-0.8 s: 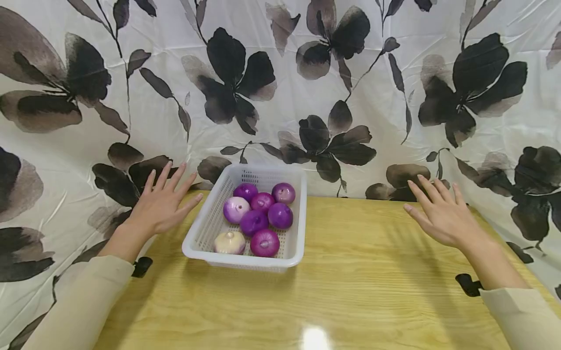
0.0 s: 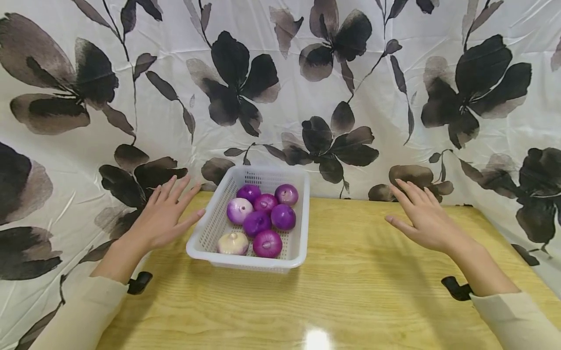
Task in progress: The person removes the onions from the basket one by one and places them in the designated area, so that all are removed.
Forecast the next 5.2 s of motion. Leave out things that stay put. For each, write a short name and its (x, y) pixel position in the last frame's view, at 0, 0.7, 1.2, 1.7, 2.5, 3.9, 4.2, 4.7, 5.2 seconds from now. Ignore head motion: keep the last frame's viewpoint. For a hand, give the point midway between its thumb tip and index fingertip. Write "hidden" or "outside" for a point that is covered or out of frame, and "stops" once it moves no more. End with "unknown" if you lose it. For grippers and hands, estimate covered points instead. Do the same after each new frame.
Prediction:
magenta onion: (267, 244) (267, 244) (267, 244) (267, 244) (267, 244) (267, 244) (265, 244) (263, 242) (267, 233)
left hand: (195, 197) (203, 212) (206, 218) (210, 226) stops
right hand: (376, 200) (354, 206) (339, 208) (316, 211) (286, 222) (259, 242) (259, 243) (255, 242) (258, 231)

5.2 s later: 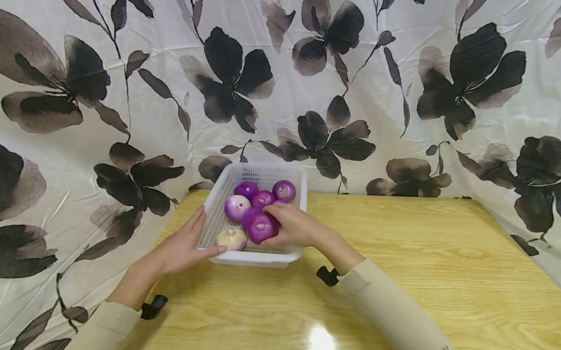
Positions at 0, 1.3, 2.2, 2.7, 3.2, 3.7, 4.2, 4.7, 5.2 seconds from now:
magenta onion: (263, 228) (291, 212) (315, 204) (324, 197) (332, 190) (335, 196) (335, 200) stops
right hand: (254, 228) (280, 215) (305, 207) (314, 197) (323, 191) (327, 195) stops

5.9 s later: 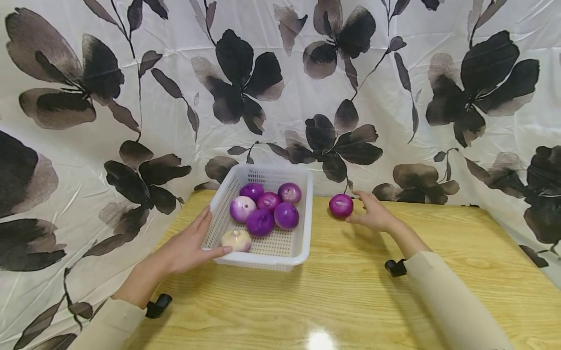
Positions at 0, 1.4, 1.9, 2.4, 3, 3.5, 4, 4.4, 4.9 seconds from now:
right hand: (341, 205) (327, 215) (315, 220) (297, 222) (277, 224) (259, 228) (250, 230) (239, 233) (232, 236)

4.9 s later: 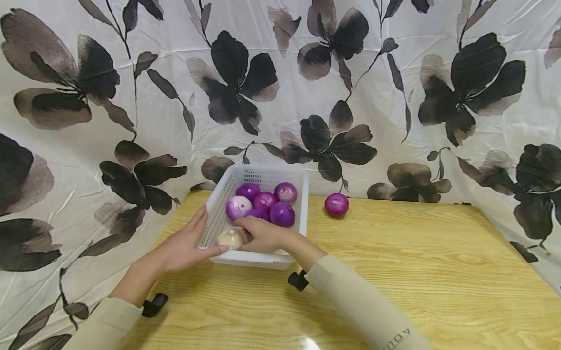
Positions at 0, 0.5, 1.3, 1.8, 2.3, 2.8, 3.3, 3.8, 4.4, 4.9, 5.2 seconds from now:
cream-white onion: (232, 240) (232, 239) (230, 240) (236, 228) (245, 221) (257, 217) (270, 211) (290, 212) (310, 211) (326, 210) (335, 210)
right hand: (229, 236) (227, 239) (226, 240) (231, 231) (240, 222) (249, 217) (264, 213) (284, 210) (301, 211) (317, 210) (325, 210)

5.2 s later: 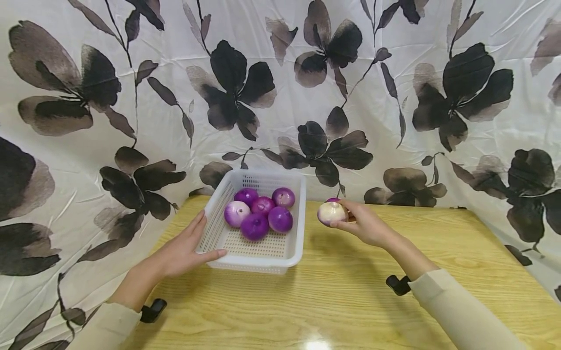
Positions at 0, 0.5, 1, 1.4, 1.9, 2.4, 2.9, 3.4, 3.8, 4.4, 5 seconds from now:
cream-white onion: (332, 214) (346, 209) (356, 206) (361, 206) (364, 209) stops
right hand: (322, 214) (336, 210) (347, 207) (353, 207) (356, 208) (357, 208) (355, 209) (356, 209) (357, 209) (358, 210) (362, 211)

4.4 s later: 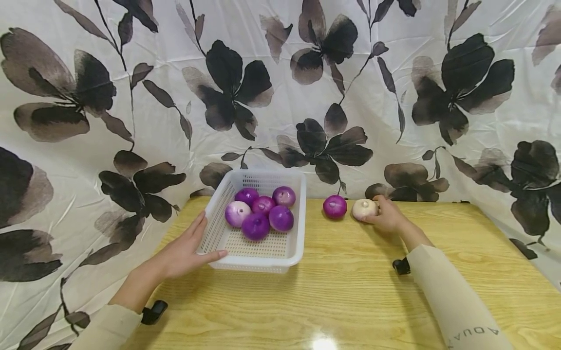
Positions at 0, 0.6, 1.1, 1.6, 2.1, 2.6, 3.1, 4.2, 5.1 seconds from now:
right hand: (359, 208) (362, 208) (363, 209) (355, 212) (334, 217) (310, 220) (292, 215) (269, 211) (268, 218)

